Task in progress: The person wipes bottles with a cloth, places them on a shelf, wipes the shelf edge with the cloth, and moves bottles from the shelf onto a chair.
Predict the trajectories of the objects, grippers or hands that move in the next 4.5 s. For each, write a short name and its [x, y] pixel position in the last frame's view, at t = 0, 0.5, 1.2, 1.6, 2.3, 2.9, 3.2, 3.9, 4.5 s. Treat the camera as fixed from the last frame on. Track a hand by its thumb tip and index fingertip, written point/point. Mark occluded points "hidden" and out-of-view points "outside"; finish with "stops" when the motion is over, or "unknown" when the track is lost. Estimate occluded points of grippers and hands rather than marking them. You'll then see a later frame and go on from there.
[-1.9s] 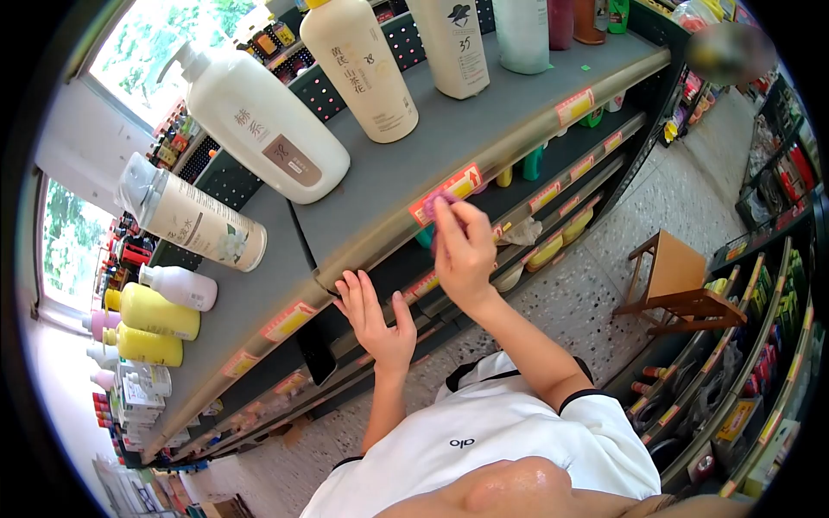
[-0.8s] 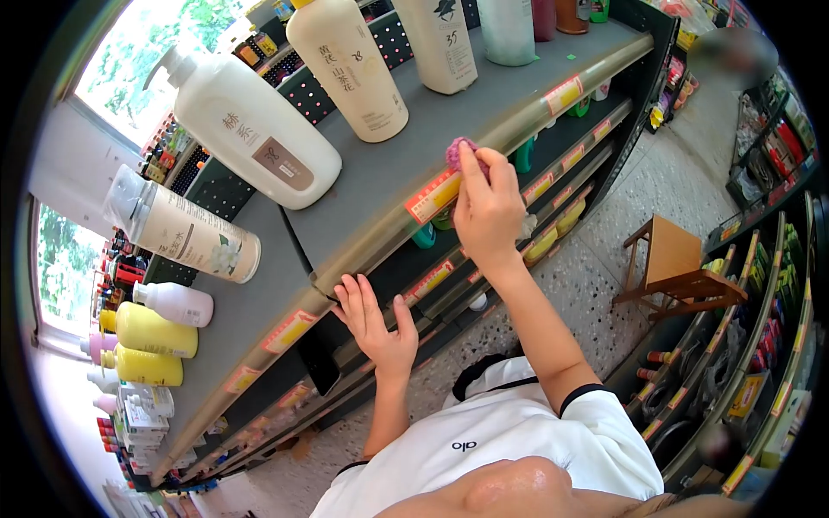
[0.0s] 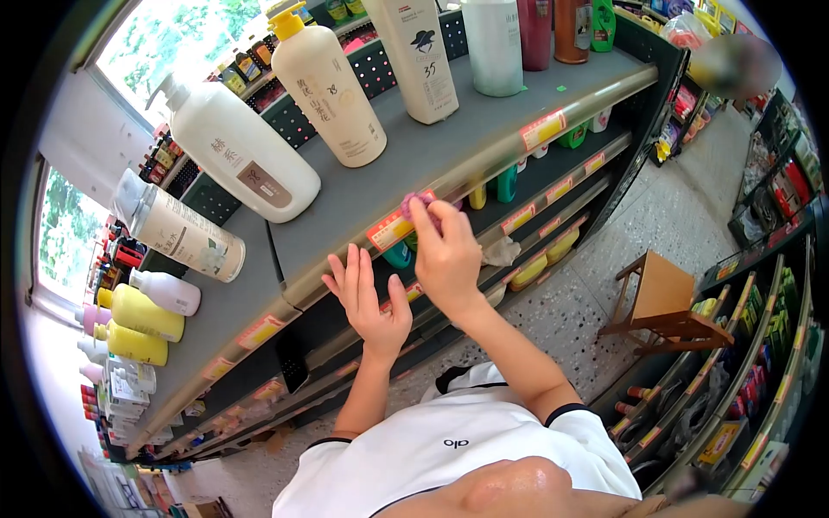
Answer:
pink cleaning cloth: [417, 206] [436, 192] [478, 163] [427, 208] [495, 168] [445, 199] [442, 192] [506, 140] [452, 184]
left hand: [390, 278]/[364, 249] [397, 260]/[372, 230] stops
right hand: [423, 231]/[419, 201] [443, 210]/[438, 182] [483, 185]/[483, 154] [433, 230]/[432, 200] [498, 180]/[500, 160] [451, 219]/[449, 192] [451, 211]/[446, 183] [505, 161]/[510, 133] [458, 209]/[457, 179]

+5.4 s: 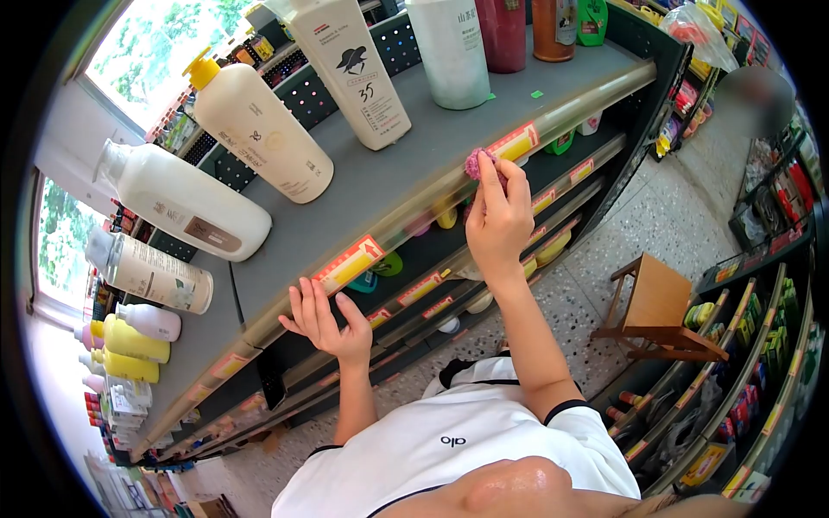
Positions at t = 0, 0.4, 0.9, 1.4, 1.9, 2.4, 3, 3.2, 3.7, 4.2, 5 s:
pink cleaning cloth: [477, 164] [459, 189] [441, 208] [500, 168] [447, 204] [448, 182] [507, 135] [502, 144] [434, 195] [473, 165] [527, 140]
left hand: [337, 297]/[314, 279] [334, 296]/[313, 278] [332, 296]/[311, 279] [328, 298]/[311, 278] [329, 297]/[312, 278] [329, 297]/[311, 280] [332, 297]/[312, 280] [334, 296]/[313, 280] [338, 296]/[314, 280] [339, 298]/[316, 280] [398, 268]/[393, 245]
right hand: [484, 187]/[485, 156] [461, 209]/[464, 179] [456, 219]/[448, 197] [506, 180]/[506, 157] [455, 220]/[453, 195] [456, 200]/[453, 173] [508, 156]/[513, 122] [500, 166]/[506, 134] [441, 217]/[437, 186] [479, 185]/[479, 153] [526, 158]/[532, 130]

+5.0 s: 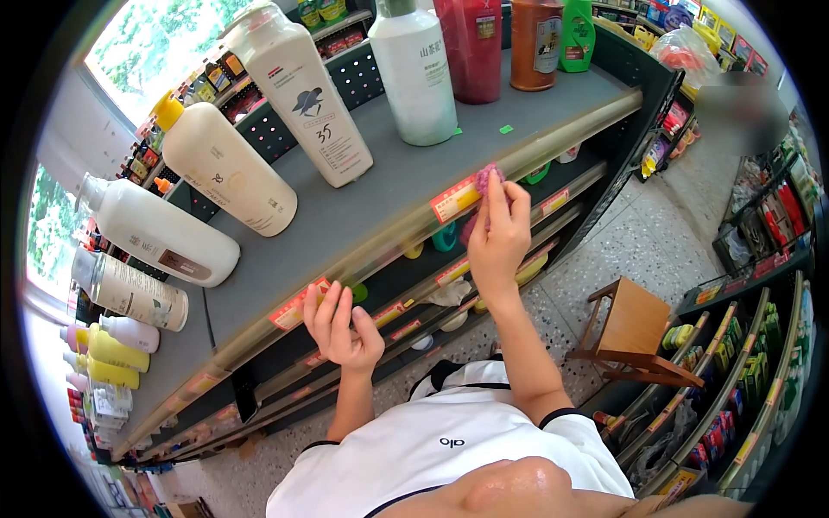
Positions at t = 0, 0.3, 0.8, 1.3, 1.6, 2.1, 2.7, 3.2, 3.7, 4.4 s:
pink cleaning cloth: [487, 183] [447, 216] [455, 215] [509, 179] [490, 190] [446, 207] [496, 159] [503, 165] [475, 185] [532, 152]
left hand: [352, 310]/[346, 289] [384, 280]/[380, 255] [382, 270]/[382, 251] [381, 269]/[391, 254] stops
right hand: [486, 201]/[492, 173] [454, 231]/[457, 205] [460, 224]/[459, 206] [512, 187]/[515, 168] [491, 206]/[496, 180] [455, 225]/[453, 197] [501, 175]/[505, 147] [504, 186]/[511, 156] [482, 204]/[482, 176] [534, 168]/[539, 143]

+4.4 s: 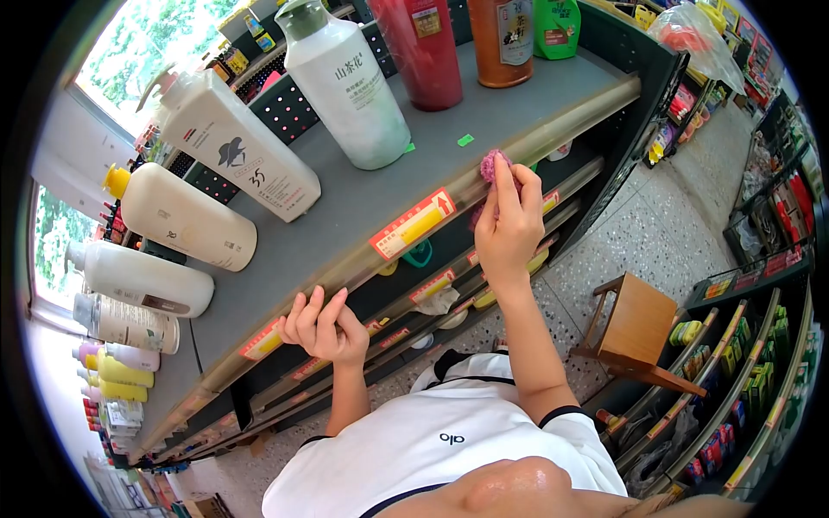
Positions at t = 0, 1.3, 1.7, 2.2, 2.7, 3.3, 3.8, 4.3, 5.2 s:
pink cleaning cloth: [492, 168] [485, 189] [517, 194] [519, 261] [493, 280] [477, 289] [533, 218] [437, 212] [513, 160]
left hand: [331, 301]/[344, 293] [330, 297]/[340, 286] [335, 303]/[343, 290] [519, 293]/[484, 247] [439, 274]/[450, 269] [469, 275]/[452, 253] [422, 281]/[410, 267] [385, 272]/[375, 261] [390, 276]/[387, 265]
right hand: [496, 186]/[499, 159] [489, 196]/[492, 176] [527, 183]/[531, 157] [529, 240]/[514, 208] [523, 269]/[518, 271] [507, 302]/[507, 289] [537, 220]/[541, 182] [437, 230]/[425, 207] [504, 185]/[507, 148]

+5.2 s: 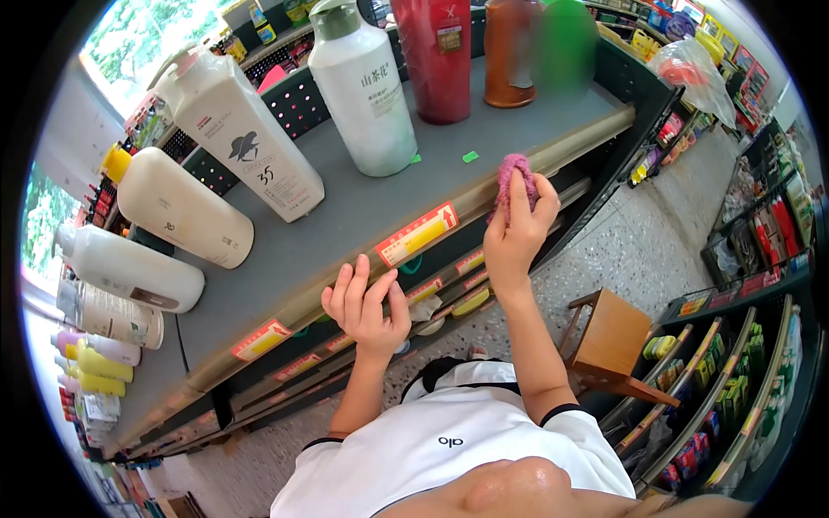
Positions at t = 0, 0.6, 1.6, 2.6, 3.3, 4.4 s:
pink cleaning cloth: [516, 180] [436, 232] [547, 163] [480, 212] [556, 171] [535, 171]
left hand: [391, 283]/[389, 272] [394, 285]/[395, 275] [383, 271]/[385, 263] [383, 275]/[386, 267] [382, 269]/[384, 264] [452, 231]/[459, 219]
right hand: [504, 203]/[512, 169] [432, 255]/[431, 227] [541, 179]/[548, 155] [478, 229]/[478, 207] [549, 181]/[556, 163] [534, 190]/[539, 164]

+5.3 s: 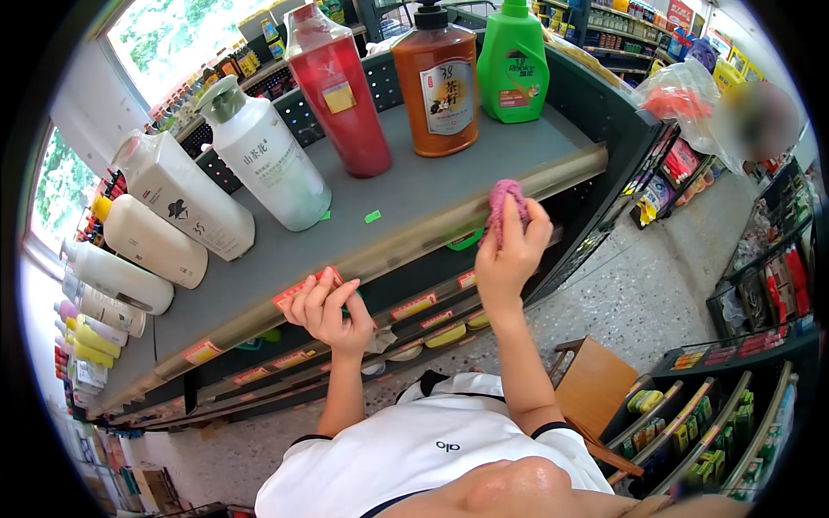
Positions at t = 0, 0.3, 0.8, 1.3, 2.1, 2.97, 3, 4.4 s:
pink cleaning cloth: [506, 205] [451, 231] [489, 210] [558, 182] [449, 251] [572, 190] [571, 190] [589, 161]
right hand: [497, 227]/[507, 195] [450, 254]/[450, 225] [486, 226]/[489, 205] [552, 198]/[560, 175] [442, 269]/[445, 246] [565, 198]/[581, 183] [563, 199]/[581, 183] [583, 175]/[593, 156]

